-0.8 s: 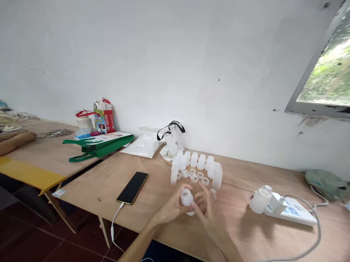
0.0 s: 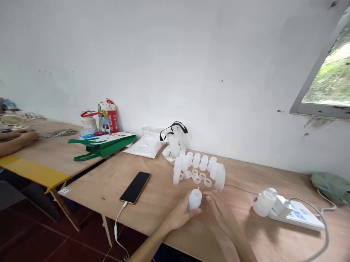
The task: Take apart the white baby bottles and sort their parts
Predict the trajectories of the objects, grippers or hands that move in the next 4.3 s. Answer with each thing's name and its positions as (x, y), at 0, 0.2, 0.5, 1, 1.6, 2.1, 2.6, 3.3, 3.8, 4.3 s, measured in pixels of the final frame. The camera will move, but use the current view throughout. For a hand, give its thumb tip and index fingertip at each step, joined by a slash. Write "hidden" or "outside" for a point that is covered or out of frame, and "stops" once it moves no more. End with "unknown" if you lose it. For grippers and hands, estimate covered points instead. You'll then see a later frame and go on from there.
white baby bottle: (195, 199) (194, 195) (189, 190) (189, 192) (192, 196) (192, 199) (197, 205) (236, 201) hidden hidden
clear bottle cap: (215, 196) (215, 196) (211, 198) (213, 191) (212, 197) (210, 201) (216, 205) (248, 195) hidden hidden
left hand: (201, 211)/(198, 191) (198, 204)/(196, 185) (192, 195)/(192, 180) (191, 198)/(189, 188) (194, 202)/(192, 191) (197, 204)/(193, 194) (201, 213)/(199, 198) (201, 224)/(201, 207) (202, 221)/(202, 207) (202, 221)/(202, 208)
right hand: (208, 197)/(201, 195) (219, 196)/(214, 189) (216, 200)/(212, 192) (218, 193)/(215, 189) (215, 202)/(211, 194) (210, 204)/(205, 195) (215, 204)/(210, 200) (244, 197)/(245, 192) unknown

